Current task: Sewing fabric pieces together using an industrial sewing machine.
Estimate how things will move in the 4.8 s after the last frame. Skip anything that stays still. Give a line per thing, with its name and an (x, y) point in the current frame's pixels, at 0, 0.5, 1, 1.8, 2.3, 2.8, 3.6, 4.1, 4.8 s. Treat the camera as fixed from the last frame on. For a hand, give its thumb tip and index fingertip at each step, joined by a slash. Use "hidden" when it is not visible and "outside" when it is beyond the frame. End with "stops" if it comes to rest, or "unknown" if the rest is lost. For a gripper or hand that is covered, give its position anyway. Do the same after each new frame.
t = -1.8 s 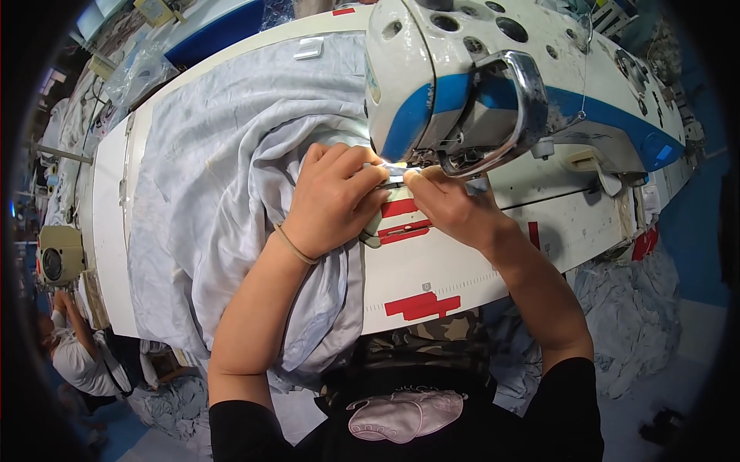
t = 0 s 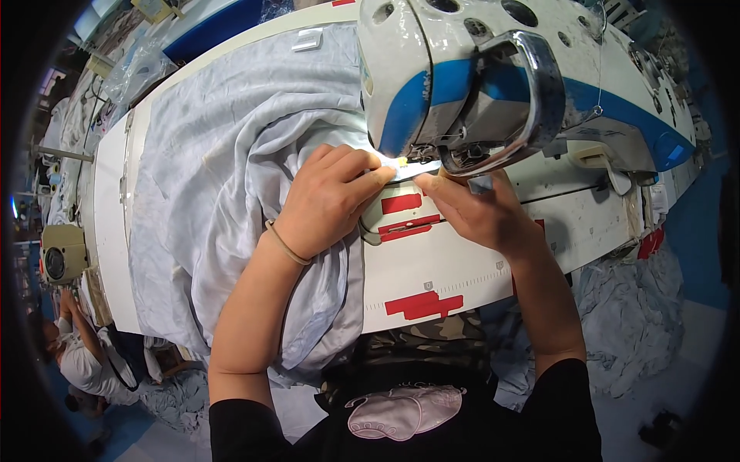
left hand: (369, 192)/(390, 172) (371, 189)/(386, 178) (387, 187)/(387, 180) (383, 211)/(392, 191) (383, 207)/(395, 183) (382, 209)/(395, 184) (381, 221)/(395, 192) (380, 215)/(392, 188) (370, 199)/(390, 172)
right hand: (436, 191)/(422, 178) (427, 179)/(421, 179) (425, 178)/(422, 185) (435, 195)/(423, 184) (474, 173)/(470, 168) (480, 177)/(469, 164) (463, 192)/(438, 183) (464, 191)/(439, 178) (475, 183)/(467, 181)

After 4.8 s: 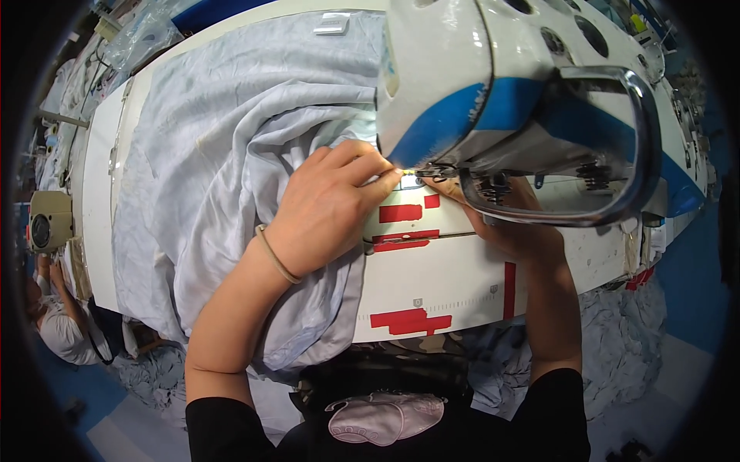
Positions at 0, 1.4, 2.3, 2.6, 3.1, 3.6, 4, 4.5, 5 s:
pale blue-grey fabric cover with white label: (243, 176) (236, 179) (241, 175) (238, 177) (212, 195) (170, 251) (176, 313) (216, 383) (333, 461)
left hand: (368, 203)/(392, 177) (370, 200)/(395, 183) (360, 189)/(390, 167) (361, 188)/(391, 166) (335, 185)/(339, 139) (151, 277)/(158, 273) (151, 287)/(151, 283) (148, 350)/(165, 351) (189, 415)/(204, 411)
right hand: (478, 198)/(471, 195) (471, 176)/(478, 150) (476, 163)/(491, 134) (470, 166)/(488, 136) (506, 163)/(506, 155) (316, 220)/(290, 196) (331, 220)/(335, 221) (482, 367)/(492, 358) (584, 417)/(579, 406)

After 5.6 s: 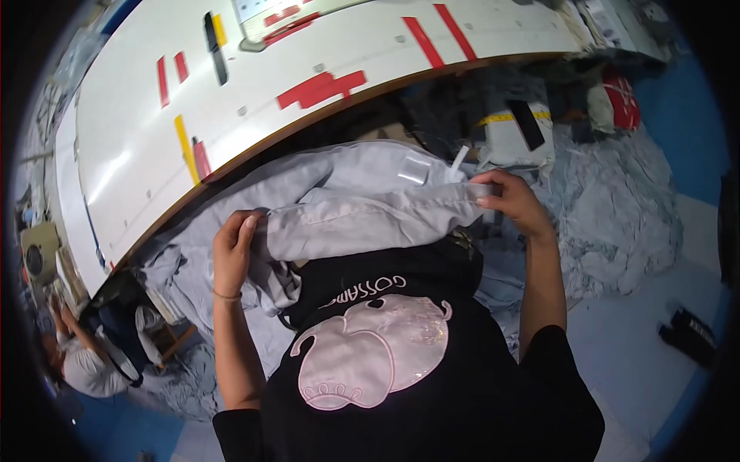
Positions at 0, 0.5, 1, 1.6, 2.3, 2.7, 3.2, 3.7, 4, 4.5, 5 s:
pale blue-grey fabric cover with white label: (335, 208) (346, 196) (314, 207) (310, 212) (257, 219) (260, 217) (261, 216) (259, 220) (260, 218) (293, 207) (315, 201)
left hand: (256, 220)/(259, 219) (246, 214)/(244, 220) (256, 211)/(256, 217) (278, 206)/(276, 199) (322, 214)/(314, 203) (324, 217)/(318, 207) (344, 230)/(332, 221) (345, 226)/(335, 225) (348, 230)/(336, 229) (315, 209)/(311, 212) (284, 194)/(284, 213)
right hand: (480, 202)/(476, 188) (499, 176)/(497, 172) (499, 163)/(500, 163) (492, 167)/(492, 162) (341, 202)/(339, 193) (336, 211)/(336, 201) (336, 210)/(336, 209) (341, 213)/(341, 207) (343, 208)/(344, 204) (377, 192)/(379, 180) (445, 190)/(447, 180)

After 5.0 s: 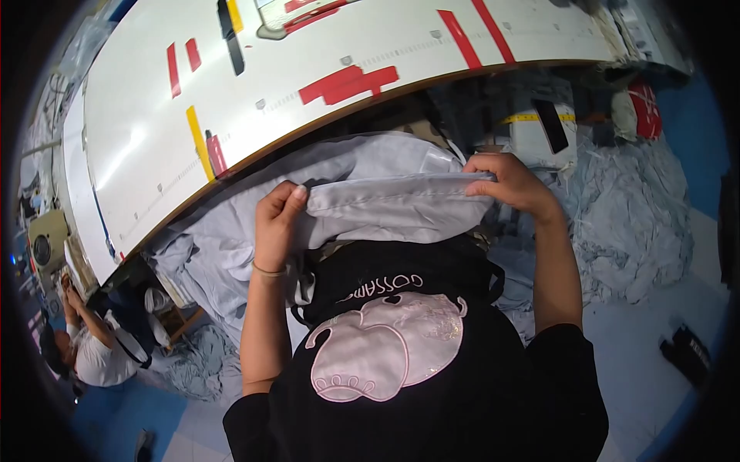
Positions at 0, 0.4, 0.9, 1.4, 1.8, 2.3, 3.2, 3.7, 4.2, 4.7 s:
pale blue-grey fabric cover with white label: (335, 196) (388, 192) (378, 189) (389, 191) (396, 190) (348, 201) (223, 271) (184, 309) (208, 364) (210, 395)
left hand: (303, 188)/(302, 207) (274, 179)/(274, 200) (275, 187)/(274, 206) (274, 201)/(272, 216) (271, 203)/(269, 218) (264, 190)/(266, 209) (189, 257)/(179, 265) (240, 206)/(217, 224) (308, 327)/(310, 323) (457, 370)/(459, 372)
right hand: (469, 192)/(471, 181) (481, 168)/(479, 161) (480, 161)/(477, 138) (490, 166)/(482, 144) (489, 159)/(490, 153) (506, 141)/(511, 142) (406, 185)/(389, 159) (269, 248)/(259, 224) (272, 251)/(249, 251) (291, 250)/(279, 250)

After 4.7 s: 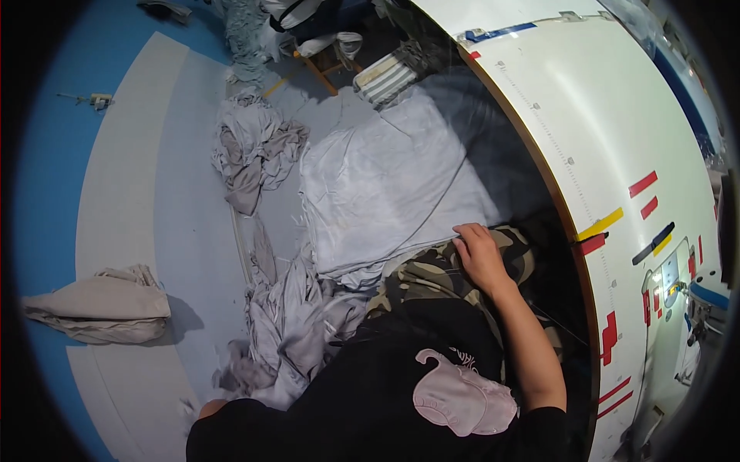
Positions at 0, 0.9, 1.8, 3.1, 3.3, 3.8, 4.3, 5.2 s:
pale blue-grey fabric cover with patterned edge: (387, 185) (387, 185) (387, 185) (387, 185) (387, 185) (406, 175) (430, 168) (497, 311)
left hand: (301, 374)/(296, 374) (485, 350)/(504, 347) (556, 306)/(557, 319) (317, 345)/(311, 349) (350, 323)/(343, 327) (440, 231)/(437, 224) (420, 203)/(413, 206) (365, 279)/(357, 272)
right hand: (457, 243)/(457, 230) (496, 397)/(496, 394) (507, 316)/(511, 307) (497, 281)/(498, 267) (488, 292)/(489, 277) (484, 303)/(489, 291) (501, 267)/(523, 239) outside

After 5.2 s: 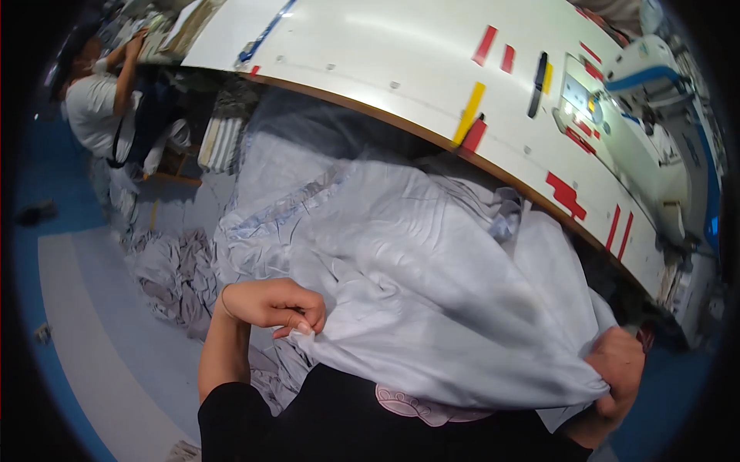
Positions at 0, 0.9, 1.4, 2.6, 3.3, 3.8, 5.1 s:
pale blue-grey fabric cover with patterned edge: (422, 277) (475, 246) (516, 273) (609, 268) (615, 271) (626, 269) (606, 246)
left hand: (310, 330)/(299, 329) (433, 209)/(445, 179) (418, 235)/(417, 231) (529, 277)/(539, 267) (532, 276)/(543, 266) (537, 268)/(543, 263) (460, 232)/(454, 227)
right hand: (573, 393)/(578, 362) (528, 246)/(529, 236) (536, 296)/(538, 291) (553, 283)/(564, 283) (556, 284)/(568, 286) (566, 281)/(572, 282) (628, 282)/(630, 280)

